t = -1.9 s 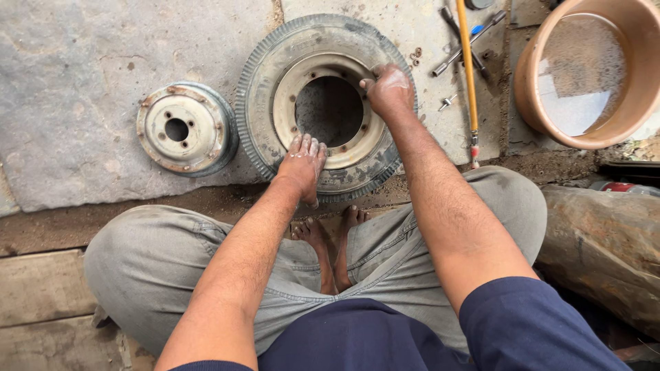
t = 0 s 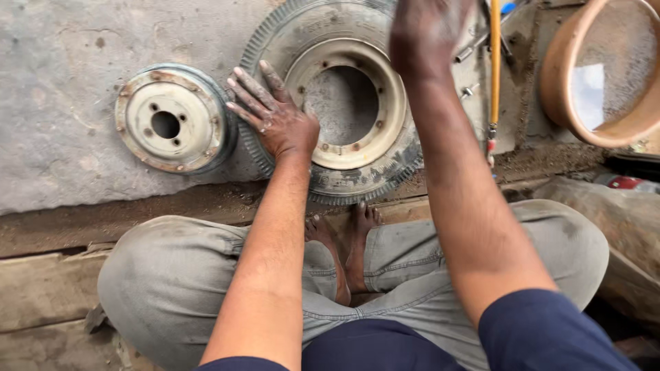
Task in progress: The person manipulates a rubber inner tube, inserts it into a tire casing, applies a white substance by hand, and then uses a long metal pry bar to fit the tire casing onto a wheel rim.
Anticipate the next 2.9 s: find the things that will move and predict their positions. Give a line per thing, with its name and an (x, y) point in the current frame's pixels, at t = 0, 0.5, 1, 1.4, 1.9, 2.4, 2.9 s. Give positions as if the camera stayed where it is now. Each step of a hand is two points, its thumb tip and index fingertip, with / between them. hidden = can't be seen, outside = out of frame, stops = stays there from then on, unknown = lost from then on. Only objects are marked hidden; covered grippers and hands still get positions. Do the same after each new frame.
small tire with beige rim half: (338, 101) (338, 99) (339, 89) outside outside outside outside
metal rim half with studs: (171, 121) (171, 121) (171, 121) (171, 121) (174, 112) (193, 93) (300, 59)
left hand: (307, 97)/(254, 61) (313, 94)/(254, 57) (223, 130)/(249, 131) (257, 34)/(258, 49) (209, 103)/(177, 103) (243, 92)/(204, 87) (259, 79)/(278, 57)
right hand: outside (391, 60)/(425, 28) (335, 190)/(326, 133) (387, 37)/outside outside outside outside

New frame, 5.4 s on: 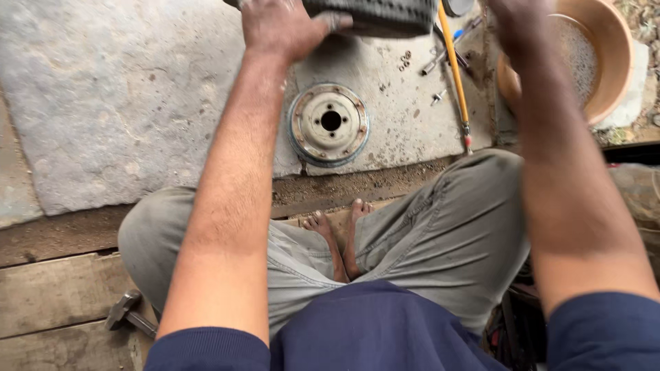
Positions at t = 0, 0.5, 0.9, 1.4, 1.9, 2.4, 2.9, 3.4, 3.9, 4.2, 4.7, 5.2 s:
small tire with beige rim half: (351, 14) (343, 36) (338, 50) (333, 65) (323, 49) (331, 119) (333, 119) (331, 118) (331, 119) (332, 120) (329, 112) (330, 114)
right hand: (493, 1)/(493, 19) (469, 235)/(472, 245) (525, 64)/(525, 64) (426, 25)/(403, 40) (460, 21)/(407, 48) (419, 77)/(395, 90) (412, 71)/(394, 84) (402, 63)/(395, 82) (401, 63)/(398, 82) (403, 63)/(408, 84) (368, 107)/(400, 65) (368, 101)/(408, 84)

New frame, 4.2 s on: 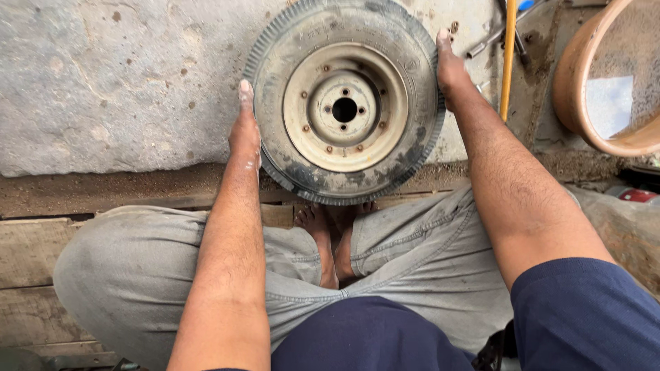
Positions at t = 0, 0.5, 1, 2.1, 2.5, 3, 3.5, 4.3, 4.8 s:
small tire with beige rim half: (345, 103) (344, 101) (345, 101) (325, 48) stops
bunch of small metal washers: (454, 29) (454, 29) (454, 29) (441, 46) (447, 48) (451, 39) (456, 26) stops
left hand: (242, 91)/(248, 109) (296, 98)/(226, 81) (295, 90)/(224, 72) (246, 22)/(199, 19) (253, 21)/(207, 24) (269, 18)/(224, 22) (280, 23)/(233, 27) (280, 26)/(233, 22) (274, 11)/(232, 17)
right hand: (444, 32)/(443, 55) (392, 90)/(441, 36) (392, 81)/(445, 62) (442, 59)/(450, 53) (436, 55)/(443, 56) outside (315, 72)/(316, 74) (314, 61)/(316, 59) (381, 69)/(376, 66)

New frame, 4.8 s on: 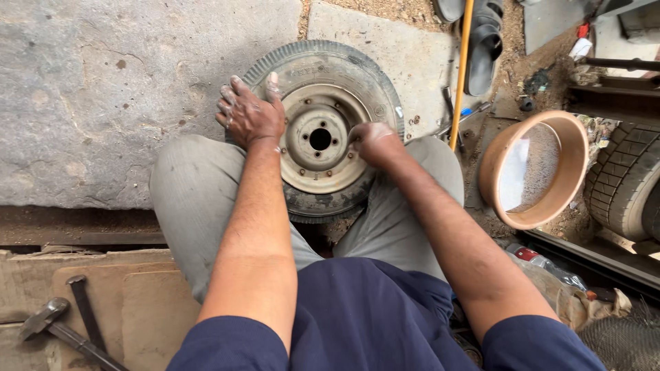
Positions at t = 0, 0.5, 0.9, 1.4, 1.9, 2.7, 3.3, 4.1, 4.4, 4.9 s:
bunch of small metal washers: (415, 121) (415, 121) (415, 121) (415, 121) (404, 126) (425, 137) (403, 139) (445, 123) (451, 86) (374, 87)
left hand: (271, 84)/(230, 78) (315, 147)/(314, 95) (330, 163)/(307, 112) (334, 167)/(305, 108) (330, 171)/(301, 112) (331, 168)/(303, 110) (332, 168)/(304, 109) (324, 156)/(312, 103) (330, 155)/(315, 106) (311, 133)/(308, 110)
right hand: (355, 144)/(350, 139) (347, 149)/(344, 149) (334, 139)/(339, 140) (439, 116)/(439, 115) (402, 124)/(405, 120) (418, 128)/(419, 133) (398, 140)/(402, 141) (442, 111)/(445, 111) (452, 78)/(449, 75) (364, 85)/(365, 88)

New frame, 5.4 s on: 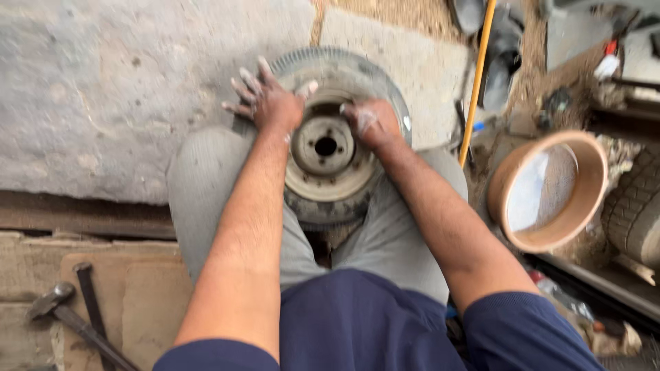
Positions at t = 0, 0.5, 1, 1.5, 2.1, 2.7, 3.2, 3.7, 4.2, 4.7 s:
right hand: (348, 113)/(346, 115) (374, 90)/(377, 87) (351, 119)/(347, 114) (371, 115)/(371, 109) (345, 136)/(341, 132) (310, 125)/(311, 124) (302, 126)/(306, 118) (314, 177)/(314, 176) stops

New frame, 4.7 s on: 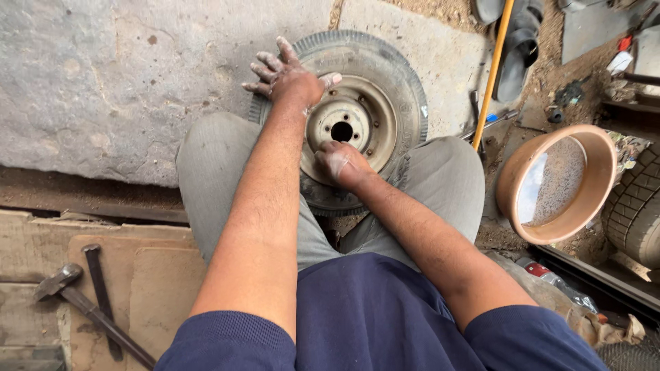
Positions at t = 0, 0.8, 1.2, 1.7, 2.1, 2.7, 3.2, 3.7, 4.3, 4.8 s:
yellow air hose: (492, 75) (492, 75) (492, 75) (492, 75) (492, 75) (492, 75) (492, 75) (471, 117) (455, 106) (455, 106)
left hand: (338, 77)/(275, 37) (335, 79)/(274, 38) (337, 80)/(275, 36) (335, 79)/(274, 37) (332, 81)/(269, 38) (328, 80)/(264, 40) (317, 77)/(252, 34) (296, 80)/(232, 35) (287, 82)/(218, 40) (281, 82)/(214, 43)
right hand: (323, 165)/(322, 160) (307, 143)/(307, 139) (351, 97)/(347, 94) (383, 115)/(376, 110) (369, 128)/(365, 127) (366, 130)/(365, 130) (399, 109)/(408, 102) (436, 177)/(442, 177) (443, 146)/(458, 142) (440, 142)/(452, 134)

